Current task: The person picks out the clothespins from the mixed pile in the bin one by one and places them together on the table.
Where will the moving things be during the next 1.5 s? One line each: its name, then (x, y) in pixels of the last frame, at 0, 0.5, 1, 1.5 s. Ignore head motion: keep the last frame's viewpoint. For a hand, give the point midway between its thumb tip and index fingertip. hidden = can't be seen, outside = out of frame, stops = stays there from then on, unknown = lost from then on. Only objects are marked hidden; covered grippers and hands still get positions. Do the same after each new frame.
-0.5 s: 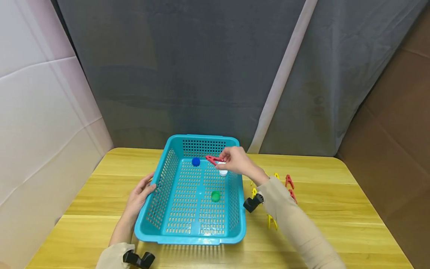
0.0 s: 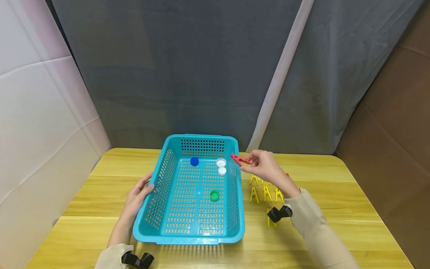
red clothespin: (240, 160) (271, 178) (286, 202) (284, 214)
right hand: (234, 166) (264, 183) (277, 207) (274, 220)

